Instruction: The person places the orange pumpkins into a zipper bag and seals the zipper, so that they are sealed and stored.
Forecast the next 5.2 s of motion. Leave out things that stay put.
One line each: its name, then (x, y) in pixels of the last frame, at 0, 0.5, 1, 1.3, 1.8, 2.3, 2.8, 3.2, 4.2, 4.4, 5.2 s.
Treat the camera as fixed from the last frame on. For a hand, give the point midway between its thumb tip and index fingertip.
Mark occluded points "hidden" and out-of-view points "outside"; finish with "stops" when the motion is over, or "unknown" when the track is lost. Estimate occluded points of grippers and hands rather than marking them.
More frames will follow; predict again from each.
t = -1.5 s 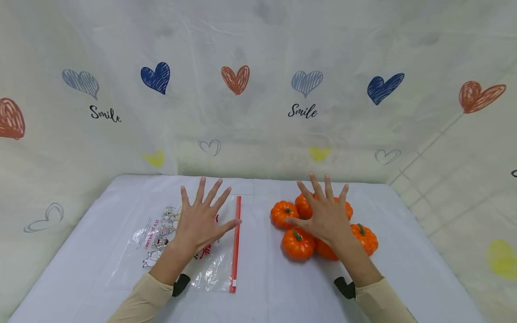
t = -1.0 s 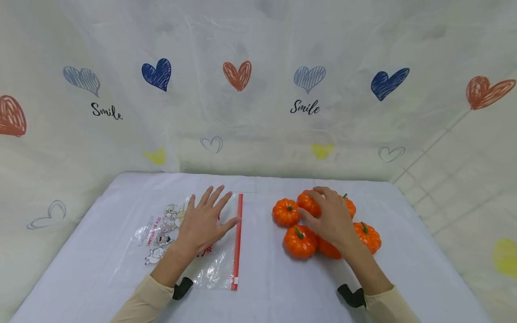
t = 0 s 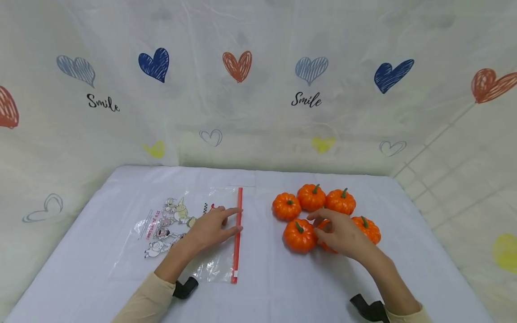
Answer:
small orange pumpkin: (300, 235) (294, 234) (291, 233) (289, 233) (286, 232) (282, 229) (275, 220) (270, 212) (260, 205) (258, 204) (252, 203)
left hand: (248, 222) (249, 224) (249, 224) (249, 225) (244, 222) (242, 217) (238, 213) stops
right hand: (318, 227) (310, 233) (303, 231) (301, 230) (297, 233) (293, 230) (287, 221) (282, 215) (271, 207) (269, 206) (263, 204)

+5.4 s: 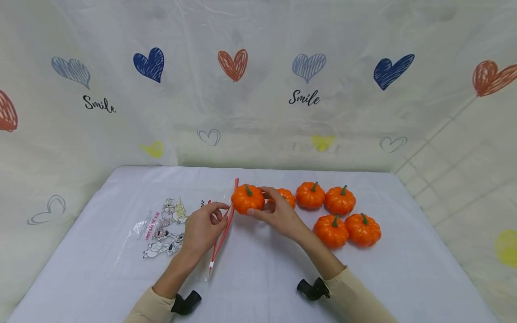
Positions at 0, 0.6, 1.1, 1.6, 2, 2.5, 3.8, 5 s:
small orange pumpkin: (248, 200) (243, 198) (244, 201) (244, 204) (243, 205) (242, 207) (237, 206) (232, 206)
left hand: (234, 214) (233, 213) (232, 210) (231, 208) (230, 206) (229, 206) (226, 205) (232, 209)
right hand: (259, 201) (255, 199) (255, 202) (254, 203) (254, 204) (253, 206) (249, 204) (245, 203)

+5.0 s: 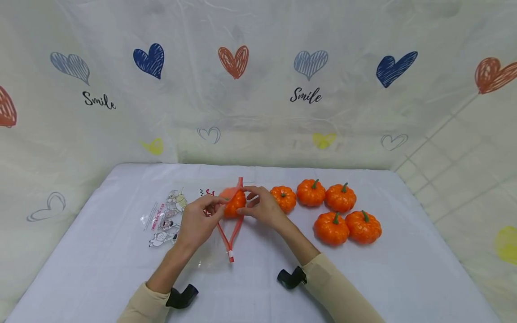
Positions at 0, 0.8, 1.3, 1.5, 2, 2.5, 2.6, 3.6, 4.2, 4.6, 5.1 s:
right hand: (245, 201) (244, 202) (245, 204) (248, 202) (260, 196) (275, 193) (278, 193) (295, 191) (294, 194) (290, 197) (285, 201)

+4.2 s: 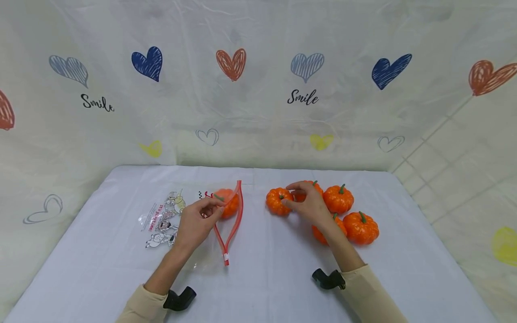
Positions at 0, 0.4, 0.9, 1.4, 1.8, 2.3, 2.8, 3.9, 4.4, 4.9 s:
small orange pumpkin: (279, 202) (276, 201) (273, 201) (270, 204) (265, 207) (264, 207) (258, 206) (249, 207) (244, 208) (242, 208)
right hand: (292, 195) (288, 198) (283, 203) (281, 203) (276, 205) (275, 206) (267, 205) (259, 206) (255, 207) (254, 208)

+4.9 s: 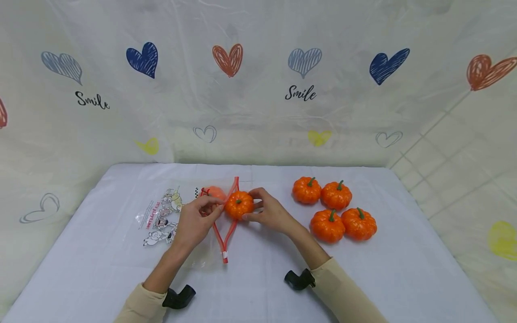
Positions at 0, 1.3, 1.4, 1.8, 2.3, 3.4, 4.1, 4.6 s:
small orange pumpkin: (212, 199) (207, 199) (206, 199) (204, 199) (202, 199) (196, 198) stops
small orange pumpkin: (239, 205) (235, 204) (234, 204) (232, 203) (230, 203) (226, 201) stops
right hand: (251, 206) (248, 204) (248, 203) (246, 203) (243, 201) (241, 201) (248, 200) (262, 190)

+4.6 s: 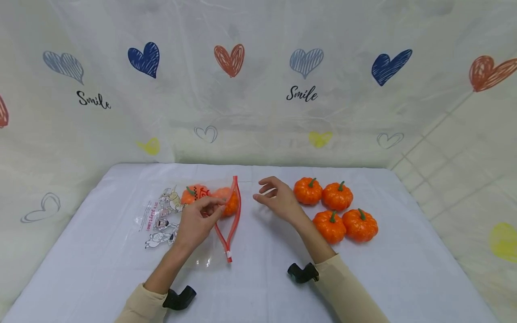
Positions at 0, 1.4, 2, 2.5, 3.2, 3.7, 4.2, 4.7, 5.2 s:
small orange pumpkin: (308, 191) (308, 191) (308, 191) (308, 191) (308, 191) (307, 192) (301, 193) (296, 196) (293, 195)
right hand: (263, 191) (300, 181) (310, 181) (314, 181) (320, 182) (317, 185) (310, 190) (304, 195) (302, 194)

